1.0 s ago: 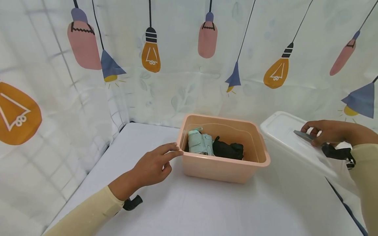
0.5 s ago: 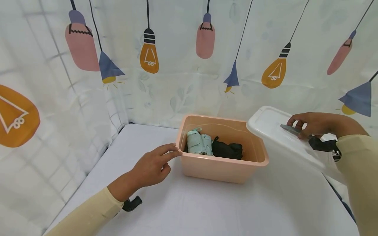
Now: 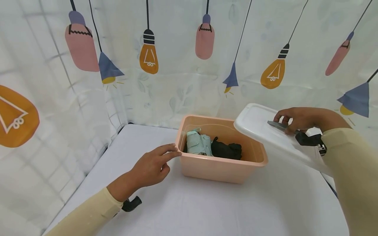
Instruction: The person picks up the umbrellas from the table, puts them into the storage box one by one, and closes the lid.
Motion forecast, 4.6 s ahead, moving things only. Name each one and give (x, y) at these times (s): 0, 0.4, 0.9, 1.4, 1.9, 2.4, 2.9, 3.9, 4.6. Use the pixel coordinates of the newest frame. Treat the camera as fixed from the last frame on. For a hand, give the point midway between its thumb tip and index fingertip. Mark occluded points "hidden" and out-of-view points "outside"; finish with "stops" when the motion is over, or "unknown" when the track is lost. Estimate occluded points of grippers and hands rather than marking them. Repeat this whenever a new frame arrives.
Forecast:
white box lid with gray handle: (282, 136) (271, 132) (257, 129) (243, 128) (232, 129) (222, 132) (219, 135) (216, 138) hidden
left hand: (166, 159) (166, 159) (166, 159) (166, 159) (166, 159) (165, 159) (166, 159) (161, 174) unknown
right hand: (277, 130) (265, 126) (252, 124) (237, 123) (227, 124) (217, 128) (213, 131) (209, 135) unknown

